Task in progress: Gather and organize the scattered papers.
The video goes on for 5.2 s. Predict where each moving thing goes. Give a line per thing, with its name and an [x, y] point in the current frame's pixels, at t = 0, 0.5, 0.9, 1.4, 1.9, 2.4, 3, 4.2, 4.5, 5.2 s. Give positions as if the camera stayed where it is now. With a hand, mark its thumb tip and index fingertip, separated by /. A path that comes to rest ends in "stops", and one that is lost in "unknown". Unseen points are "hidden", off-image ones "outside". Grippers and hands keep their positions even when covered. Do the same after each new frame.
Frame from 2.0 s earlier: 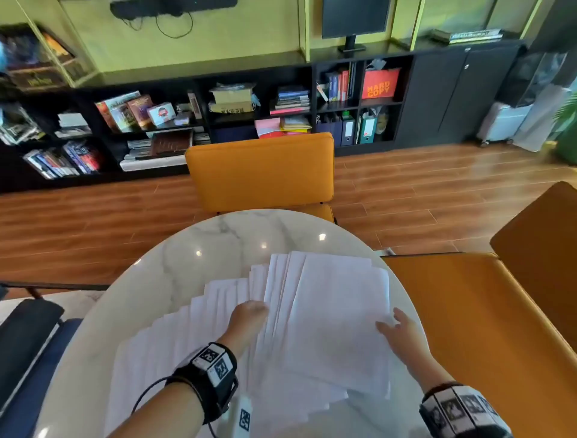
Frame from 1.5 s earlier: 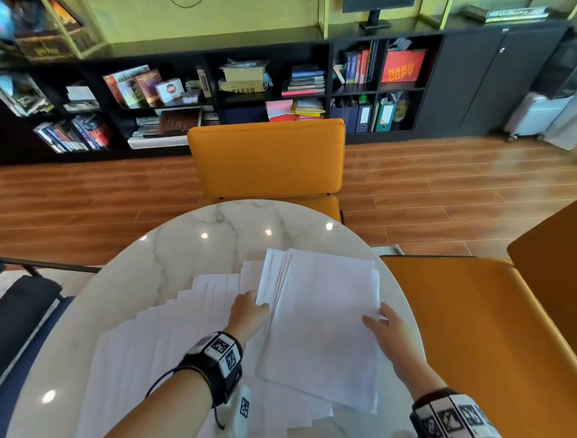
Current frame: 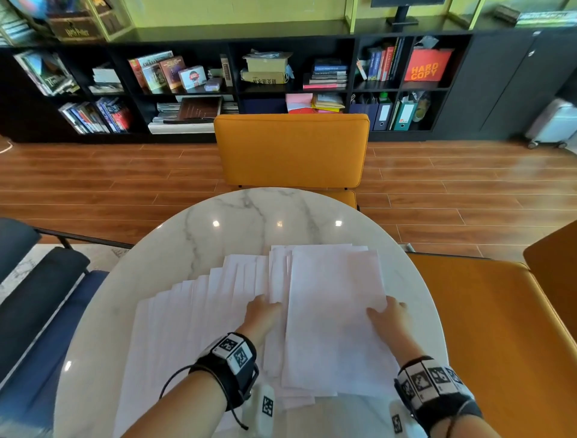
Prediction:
stack of white paper sheets: [334, 321] [325, 320] [324, 323] [311, 345] [282, 342] [285, 337] [277, 360] [273, 340] stops
left hand: [281, 308]/[277, 306] [286, 311]/[285, 293] [285, 319]/[284, 298] [243, 335]/[248, 323] [244, 323]/[235, 311] [243, 334]/[248, 308] [224, 343]/[219, 351] [221, 315]/[217, 307] [225, 320]/[221, 310] [229, 327]/[236, 296]
right hand: [370, 309]/[383, 302] [361, 315]/[368, 305] [356, 319]/[367, 316] [348, 334]/[352, 319] [317, 333]/[324, 321] [322, 331]/[332, 323] [315, 350]/[325, 337] [303, 324]/[316, 317] [302, 324]/[310, 317] [309, 326]/[315, 324]

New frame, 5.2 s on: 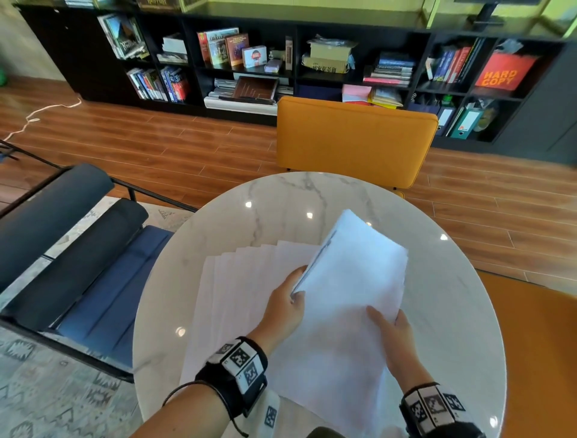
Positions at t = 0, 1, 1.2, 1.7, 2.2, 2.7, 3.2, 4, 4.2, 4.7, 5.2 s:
stack of white paper sheets: [338, 316] [321, 326] [319, 324] [319, 321] [309, 340] [304, 333] [296, 331] [285, 338] [280, 336] [273, 341] [252, 347]
left hand: [300, 293]/[308, 267] [274, 303]/[272, 294] [273, 293]/[273, 286] [275, 313]/[282, 291] [254, 320]/[253, 319] [268, 304]/[260, 295] [255, 319]/[260, 299] [246, 306]/[227, 291] [248, 306]/[238, 293] [235, 320]/[231, 305] [206, 325]/[204, 320]
right hand: [369, 309]/[373, 309] [353, 312]/[365, 304] [350, 310]/[363, 302] [353, 313]/[361, 314] [341, 323]/[352, 317] [334, 320]/[348, 312] [331, 313]/[341, 310] [321, 326]/[334, 318] [316, 323]/[320, 316] [310, 324]/[314, 322] [286, 334]/[310, 312]

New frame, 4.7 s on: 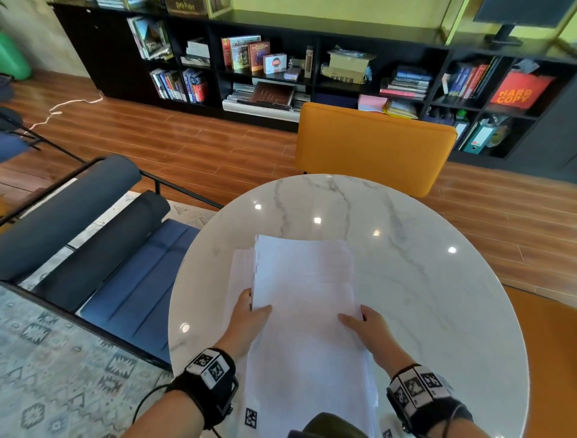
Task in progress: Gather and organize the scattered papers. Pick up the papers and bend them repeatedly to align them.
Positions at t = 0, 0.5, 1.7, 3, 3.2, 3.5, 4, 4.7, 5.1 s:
stack of white paper sheets: [305, 330] [283, 335] [266, 325] [373, 273] [375, 264] [373, 280] [375, 277] [376, 267] [386, 281]
left hand: [270, 307]/[265, 293] [241, 310]/[238, 306] [229, 305]/[232, 284] [330, 241]/[318, 227] [325, 230]/[318, 225] [327, 243]/[322, 236] [327, 258]/[325, 254] [362, 225]/[365, 224] [370, 235]/[357, 227]
right hand: [340, 316]/[342, 314] [316, 324]/[337, 305] [308, 314]/[310, 315] [411, 265]/[416, 251] [420, 255]/[426, 243] [408, 270]/[415, 264] [408, 281]/[411, 276] [434, 248]/[480, 198] [433, 250]/[435, 251]

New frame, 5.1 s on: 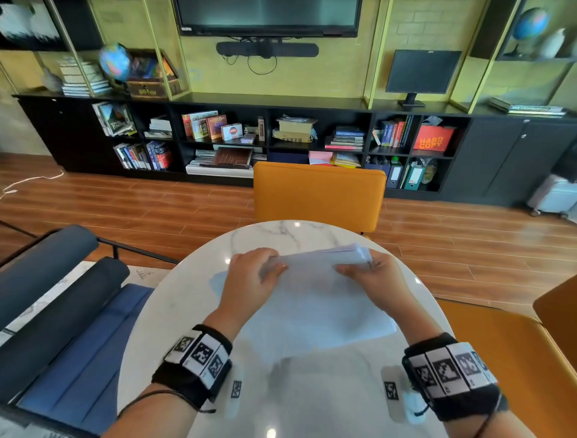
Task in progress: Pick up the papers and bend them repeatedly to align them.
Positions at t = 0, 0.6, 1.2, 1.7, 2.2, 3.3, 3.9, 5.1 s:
stack of white paper sheets: [307, 300] [306, 314] [306, 314] [310, 317] [304, 281] [313, 302] [305, 290] [308, 301]
left hand: [289, 263]/[280, 259] [255, 286]/[238, 275] [251, 292]/[241, 287] [249, 308]/[248, 300] [286, 254]/[296, 246] [268, 295]/[270, 287] [291, 267]/[295, 264] [261, 303]/[247, 294]
right hand: [338, 268]/[338, 268] [347, 297]/[360, 275] [349, 305]/[351, 300] [353, 317]/[353, 310] [327, 264]/[329, 249] [339, 304]/[347, 293] [334, 276]/[338, 251] [348, 307]/[351, 302]

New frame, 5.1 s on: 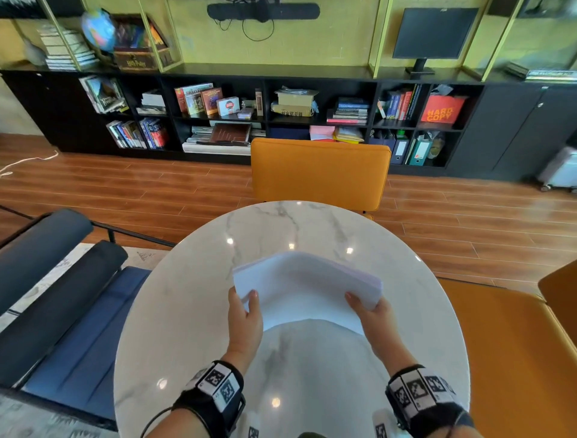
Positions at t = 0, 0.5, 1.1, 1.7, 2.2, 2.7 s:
stack of white paper sheets: [306, 289] [305, 281] [307, 284] [304, 275] [302, 268] [305, 275]
left hand: [255, 291]/[242, 282] [251, 280]/[243, 272] [258, 293]/[246, 282] [287, 229]/[295, 223] [261, 245]/[242, 235] [263, 285]/[263, 275]
right hand: [348, 294]/[351, 290] [349, 284]/[354, 276] [345, 295]/[346, 291] [328, 251]/[338, 222] [334, 254]/[334, 245] [332, 291]/[335, 276]

